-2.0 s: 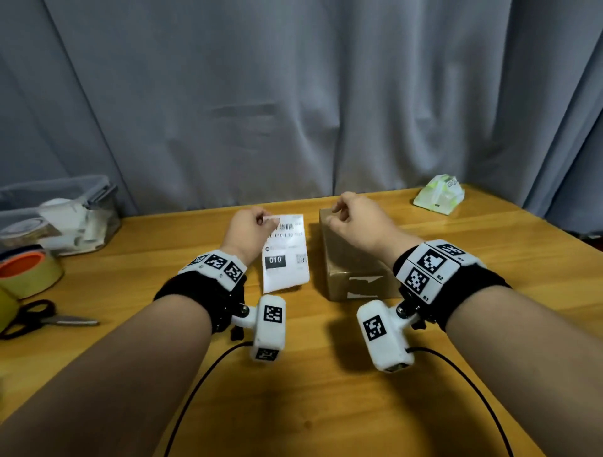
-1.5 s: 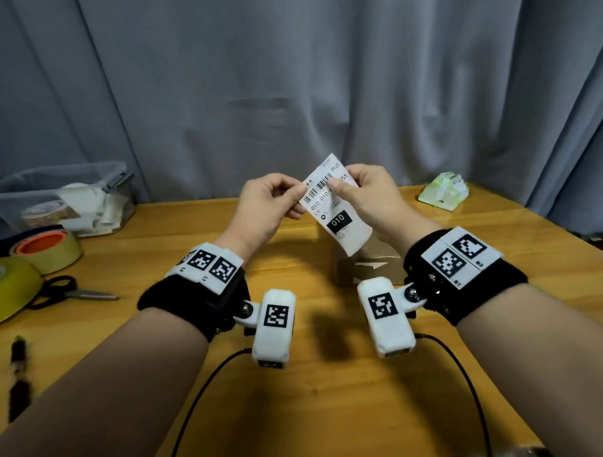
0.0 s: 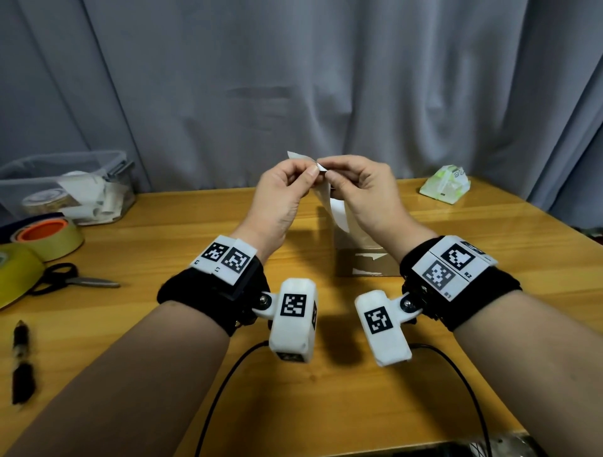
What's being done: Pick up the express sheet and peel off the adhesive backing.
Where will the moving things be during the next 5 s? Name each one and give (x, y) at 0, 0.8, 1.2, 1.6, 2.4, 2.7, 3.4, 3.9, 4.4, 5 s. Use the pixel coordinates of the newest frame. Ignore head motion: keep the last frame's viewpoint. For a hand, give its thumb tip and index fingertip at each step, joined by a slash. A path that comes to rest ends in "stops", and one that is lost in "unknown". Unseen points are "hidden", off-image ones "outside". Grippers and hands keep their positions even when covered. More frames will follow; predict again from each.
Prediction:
white printed shipping label: (326, 191) (320, 196) (314, 199) (327, 158) (318, 191) (323, 197) (324, 200) (318, 192) (319, 191) (321, 187)
left hand: (317, 168)/(323, 170) (312, 168)/(319, 175) (326, 171)/(323, 181) (315, 176)/(315, 188) (311, 182)/(306, 194) (324, 187)/(321, 193) (323, 175)/(320, 190) (307, 175)/(302, 181) (297, 172)/(293, 178) (280, 179)/(276, 183)
right hand: (327, 175)/(317, 160) (322, 176)/(312, 167) (321, 172)/(314, 175) (323, 171)/(320, 180) (331, 180)/(326, 189) (317, 169)/(314, 186) (323, 180)/(316, 183) (328, 180)/(324, 189) (326, 168)/(324, 185) (334, 164)/(331, 179)

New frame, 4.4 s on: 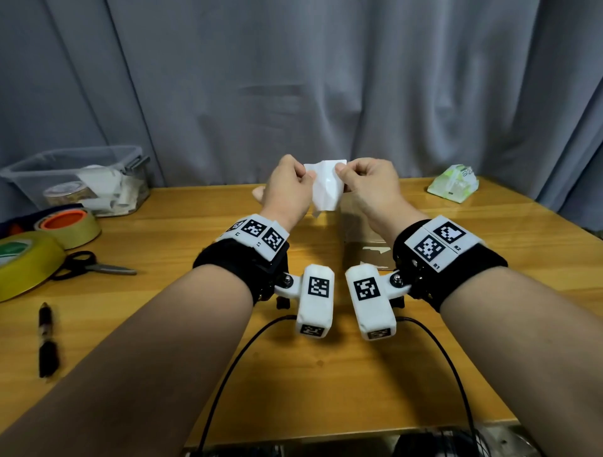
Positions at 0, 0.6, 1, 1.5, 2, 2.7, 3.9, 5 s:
white printed shipping label: (329, 185) (330, 180) (338, 171) (338, 168) (333, 170) (338, 176) (337, 178) (350, 178)
white label backing paper: hidden (306, 182) (308, 169) (311, 166) (311, 171) (306, 180) (300, 185) (289, 192)
left hand: (308, 166)/(303, 172) (291, 173)/(288, 177) (290, 159)/(298, 174) (315, 175)/(306, 181) (317, 177)/(304, 185) (301, 181)/(292, 188) (305, 185)/(281, 173) (276, 195)/(259, 183)
right hand: (336, 163)/(334, 179) (344, 159)/(341, 174) (353, 153)/(352, 169) (348, 152)/(335, 162) (324, 181)/(332, 157) (345, 185)/(347, 165) (351, 166)/(350, 177) (378, 163)/(381, 169)

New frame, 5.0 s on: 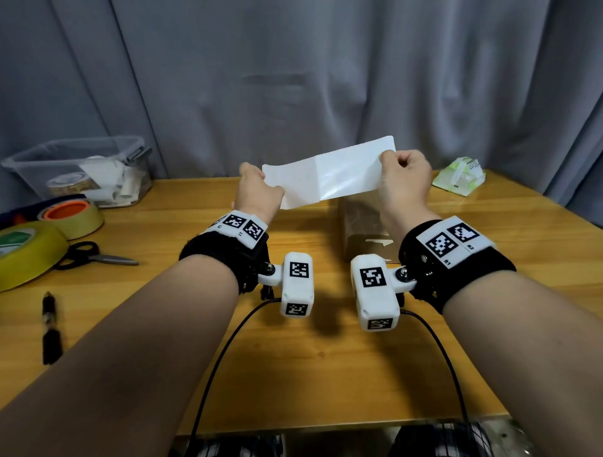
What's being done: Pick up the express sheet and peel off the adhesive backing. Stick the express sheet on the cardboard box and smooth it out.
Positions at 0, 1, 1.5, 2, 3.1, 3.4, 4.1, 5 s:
white printed shipping label: (353, 169) (351, 174) (346, 185) (339, 170) (345, 167) (347, 166) (334, 173) (338, 218)
white label backing paper: (291, 183) (295, 200) (283, 243) hidden (294, 233) (294, 233) (294, 233) hidden
brown cardboard box: (367, 227) (367, 227) (367, 227) (367, 227) (367, 227) (367, 227) (373, 226) (345, 248)
left hand: (278, 187)/(261, 174) (285, 205)/(286, 194) (303, 233)/(281, 237) (349, 194)/(330, 172) (318, 171)/(315, 162) (328, 167)/(334, 160) (326, 194)/(321, 163) (325, 221)/(317, 202)
right hand: (383, 153)/(385, 160) (357, 159)/(357, 171) (344, 170)/(353, 187) (331, 160)/(334, 182) (337, 197)/(342, 193) (343, 194)/(349, 189) (370, 216)/(374, 204) (350, 227)/(344, 217)

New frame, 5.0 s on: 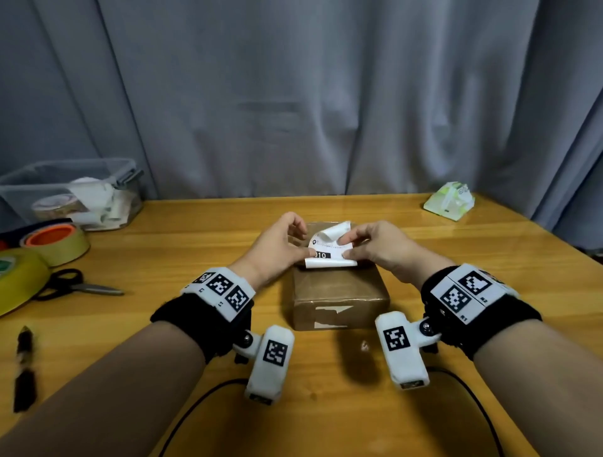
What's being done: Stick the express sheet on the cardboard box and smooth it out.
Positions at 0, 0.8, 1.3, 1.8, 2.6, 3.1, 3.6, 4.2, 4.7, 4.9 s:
left hand: (317, 252)/(308, 233) (317, 251)/(311, 248) (318, 255)/(310, 254) (327, 257)/(327, 243) (314, 261)/(321, 250) (314, 263)/(315, 253) (312, 263)/(313, 255) (312, 264)/(314, 256) (323, 260)/(311, 257) (324, 273)/(313, 253)
right hand: (342, 257)/(336, 246) (346, 256)/(339, 244) (344, 255)/(340, 249) (341, 250)/(338, 252) (332, 293)/(329, 268) (329, 257)/(325, 245) (324, 291)/(330, 257) (325, 278)/(325, 258) (323, 261)/(320, 275) (325, 258)/(335, 252)

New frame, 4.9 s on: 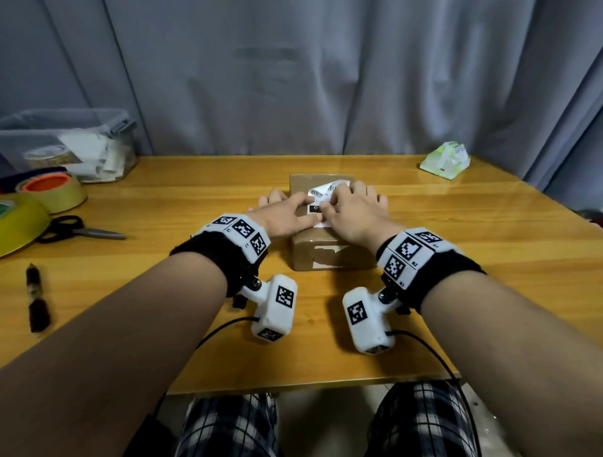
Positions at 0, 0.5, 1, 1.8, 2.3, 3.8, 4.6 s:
left hand: (322, 217)/(311, 201) (316, 218)/(316, 200) (344, 254)/(326, 202) (320, 269)/(311, 197) (324, 270)/(314, 199) (337, 219)/(336, 211) (333, 220)/(331, 196)
right hand: (324, 203)/(333, 200) (351, 209)/(362, 189) (357, 208)/(359, 191) (303, 246)/(319, 201) (311, 239)/(323, 210) (339, 214)/(333, 198) (335, 199)/(327, 184)

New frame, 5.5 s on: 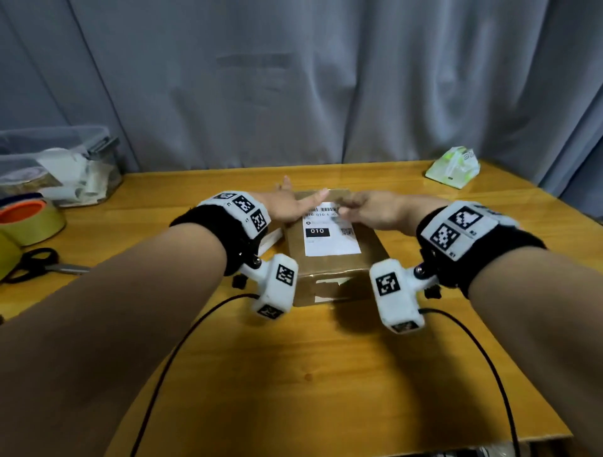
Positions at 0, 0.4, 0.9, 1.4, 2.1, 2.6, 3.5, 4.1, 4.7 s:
left hand: (327, 200)/(292, 184) (318, 206)/(295, 194) (296, 193)/(294, 196) (292, 193)/(290, 197) (322, 241)/(311, 201) (316, 256)/(302, 205) (313, 260)/(299, 218) (324, 227)/(316, 207) (315, 211)/(302, 186)
right hand: (336, 213)/(337, 202) (318, 192)/(339, 187) (314, 206)/(333, 194) (315, 210)/(325, 198) (336, 215)/(336, 200) (344, 247)/(350, 211) (359, 249)/(346, 225) (332, 232)/(327, 215) (319, 209)/(312, 191)

